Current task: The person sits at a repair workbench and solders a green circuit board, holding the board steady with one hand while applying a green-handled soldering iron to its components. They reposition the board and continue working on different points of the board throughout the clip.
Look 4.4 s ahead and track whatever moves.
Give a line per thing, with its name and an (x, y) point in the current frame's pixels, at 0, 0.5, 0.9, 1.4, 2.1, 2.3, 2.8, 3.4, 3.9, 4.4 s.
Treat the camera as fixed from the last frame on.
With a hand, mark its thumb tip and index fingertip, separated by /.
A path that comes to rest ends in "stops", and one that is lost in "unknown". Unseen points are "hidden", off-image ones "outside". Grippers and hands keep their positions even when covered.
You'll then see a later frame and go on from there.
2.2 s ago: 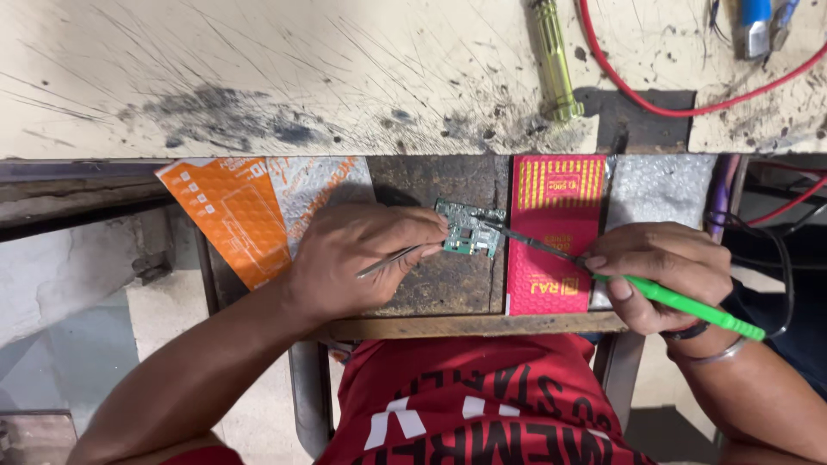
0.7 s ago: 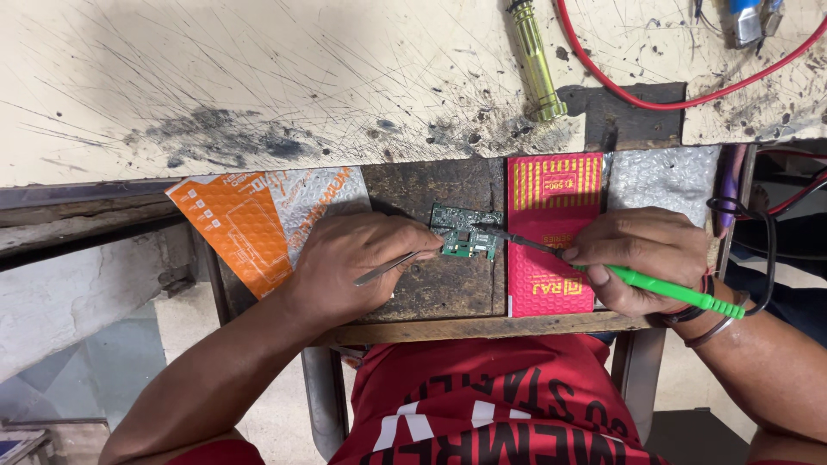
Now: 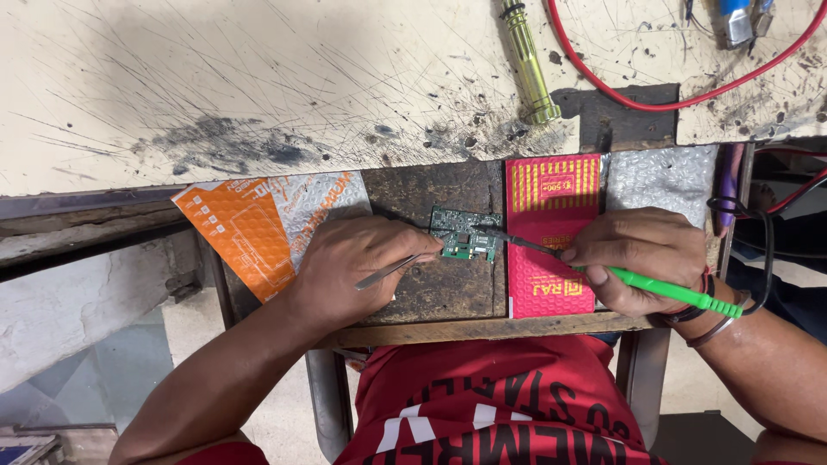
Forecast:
green-handled soldering iron: (620, 274) (618, 273) (615, 269) (615, 268) (612, 271) (613, 272) (612, 268) (610, 267) (604, 266) (600, 264)
right hand: (586, 258)/(581, 258) (584, 259)/(577, 257) (584, 254)/(579, 254) (579, 253)/(576, 255) (577, 254)/(574, 257) (577, 253)/(572, 256) (575, 250)/(572, 252) (574, 251)/(570, 252) (567, 256)/(562, 253) (565, 256)/(564, 251)

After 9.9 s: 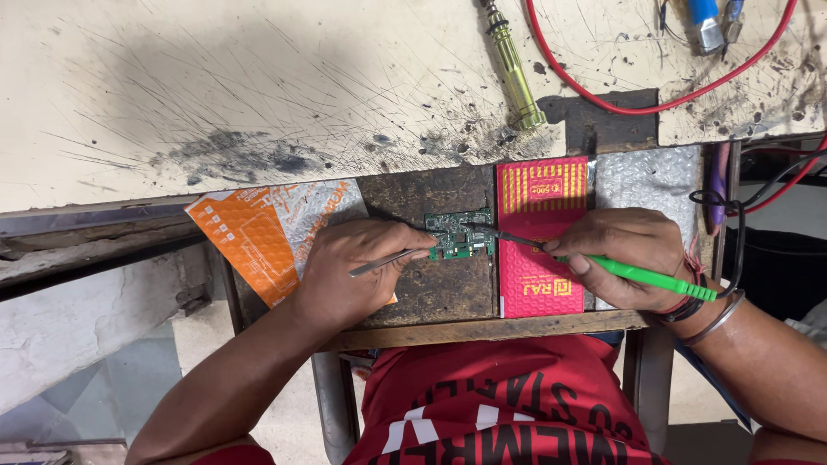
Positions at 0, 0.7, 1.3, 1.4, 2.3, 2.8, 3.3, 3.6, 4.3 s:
metal tweezers: (384, 261) (383, 261) (380, 261) (380, 262) (382, 263) (382, 264) (382, 264) (382, 264) (381, 240)
right hand: (569, 255)/(564, 252) (570, 255)/(566, 253) (559, 258)/(558, 257) (561, 258)/(559, 257) (564, 256)/(560, 251) (567, 256)/(562, 249) (568, 255)/(561, 250) (567, 254)/(562, 248) (557, 242)/(551, 238)

